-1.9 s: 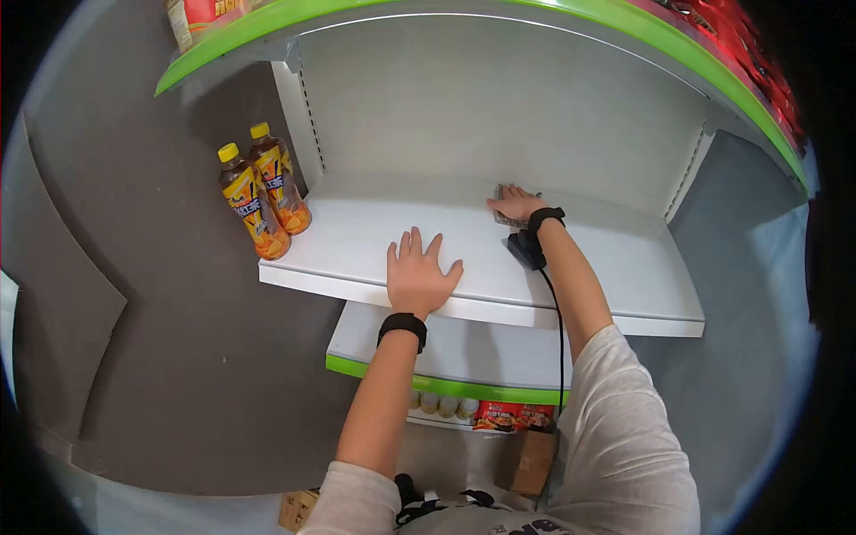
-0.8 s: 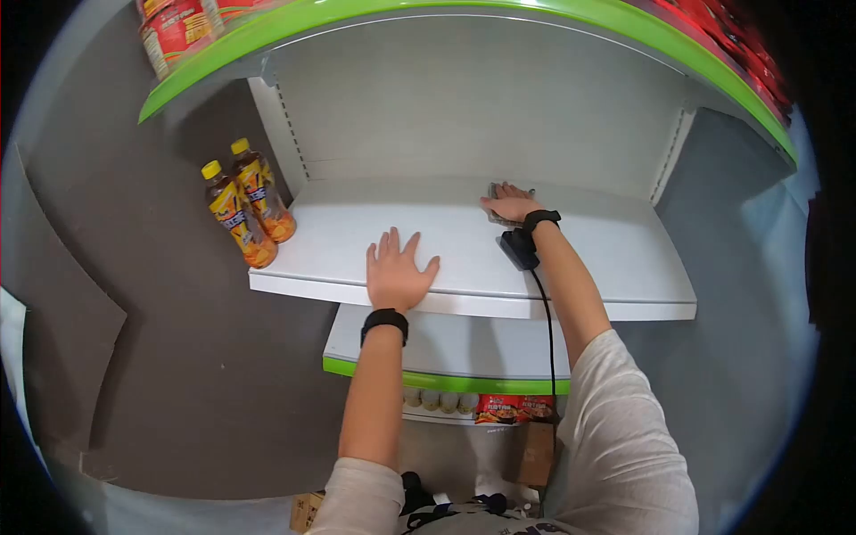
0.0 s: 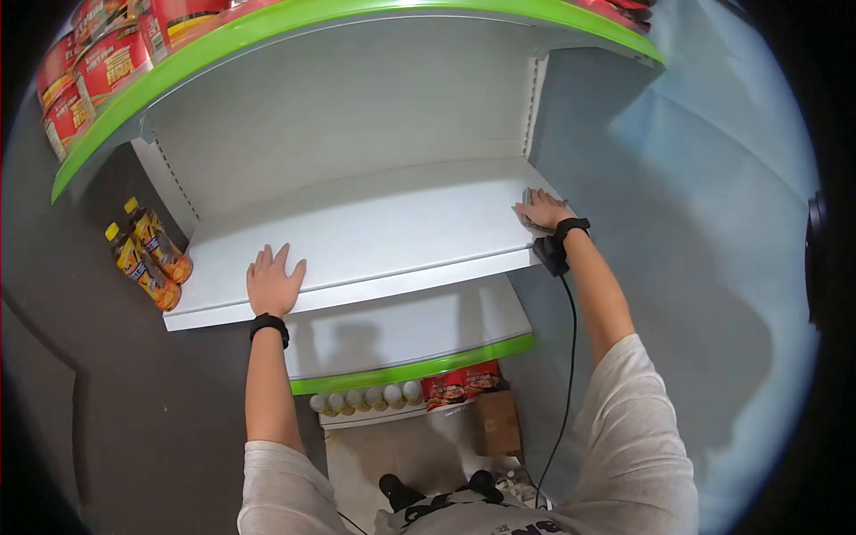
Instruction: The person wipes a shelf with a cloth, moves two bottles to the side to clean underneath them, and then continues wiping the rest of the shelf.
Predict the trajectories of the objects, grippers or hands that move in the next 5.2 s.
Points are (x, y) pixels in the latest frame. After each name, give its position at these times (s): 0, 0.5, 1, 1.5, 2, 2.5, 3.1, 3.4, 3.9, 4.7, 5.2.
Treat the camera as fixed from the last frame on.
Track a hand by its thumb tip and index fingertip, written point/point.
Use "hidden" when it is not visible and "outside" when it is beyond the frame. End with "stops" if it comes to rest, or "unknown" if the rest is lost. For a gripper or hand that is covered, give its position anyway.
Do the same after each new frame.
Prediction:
gray cleaning cloth: (538, 206) (562, 214) (561, 219) (561, 219) (561, 218) (555, 216) (559, 217) (559, 217) (558, 217) hidden hidden
right hand: (513, 207)/(533, 190) (533, 218)/(555, 200) (531, 223)/(555, 202) (539, 223)/(553, 209) (539, 224)/(549, 214) (542, 227)/(549, 214) (546, 230)/(551, 216) unknown

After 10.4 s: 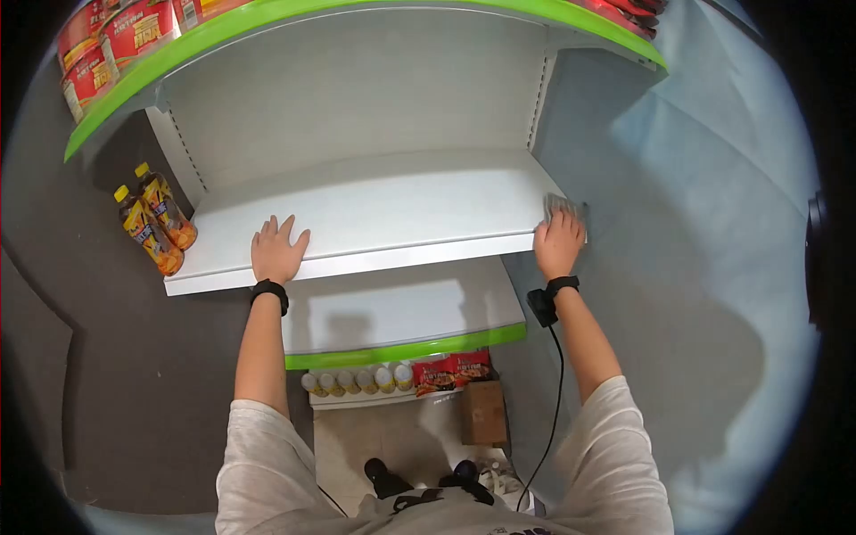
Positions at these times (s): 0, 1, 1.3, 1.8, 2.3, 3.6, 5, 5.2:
gray cleaning cloth: (564, 213) (493, 208) stops
right hand: (545, 223)/(555, 209) (475, 221)/(485, 209) stops

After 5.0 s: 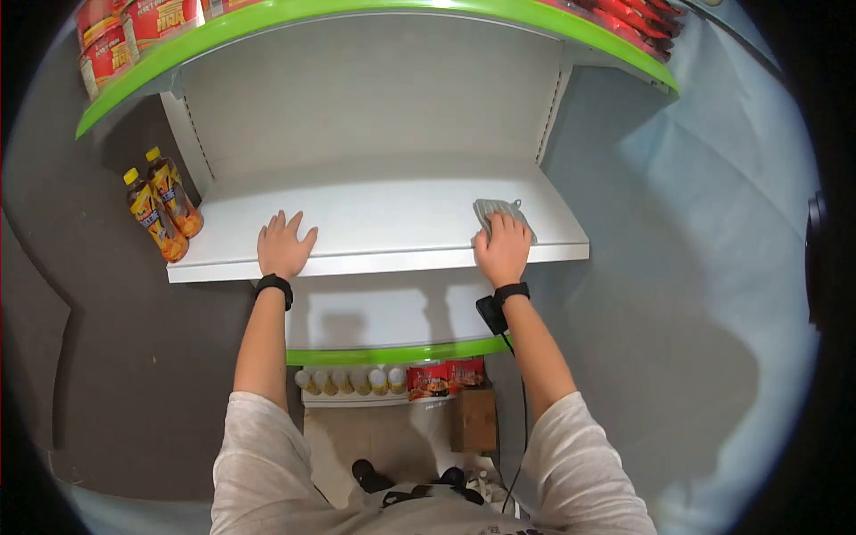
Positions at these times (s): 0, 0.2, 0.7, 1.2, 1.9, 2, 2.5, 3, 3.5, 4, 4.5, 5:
gray cleaning cloth: (503, 218) (503, 217) (503, 218) (503, 217) (457, 223) (433, 224) (339, 233) (357, 229) (511, 214) (568, 218) (536, 229) (446, 239)
right hand: (484, 231)/(491, 218) (485, 232)/(491, 218) (485, 232)/(491, 217) (487, 232)/(493, 217) (426, 240)/(442, 222) (399, 243)/(417, 224) (308, 269)/(319, 238) (335, 258)/(342, 230) (508, 233)/(514, 218) (553, 227)/(568, 214) (519, 249)/(532, 233) (421, 277)/(437, 241)

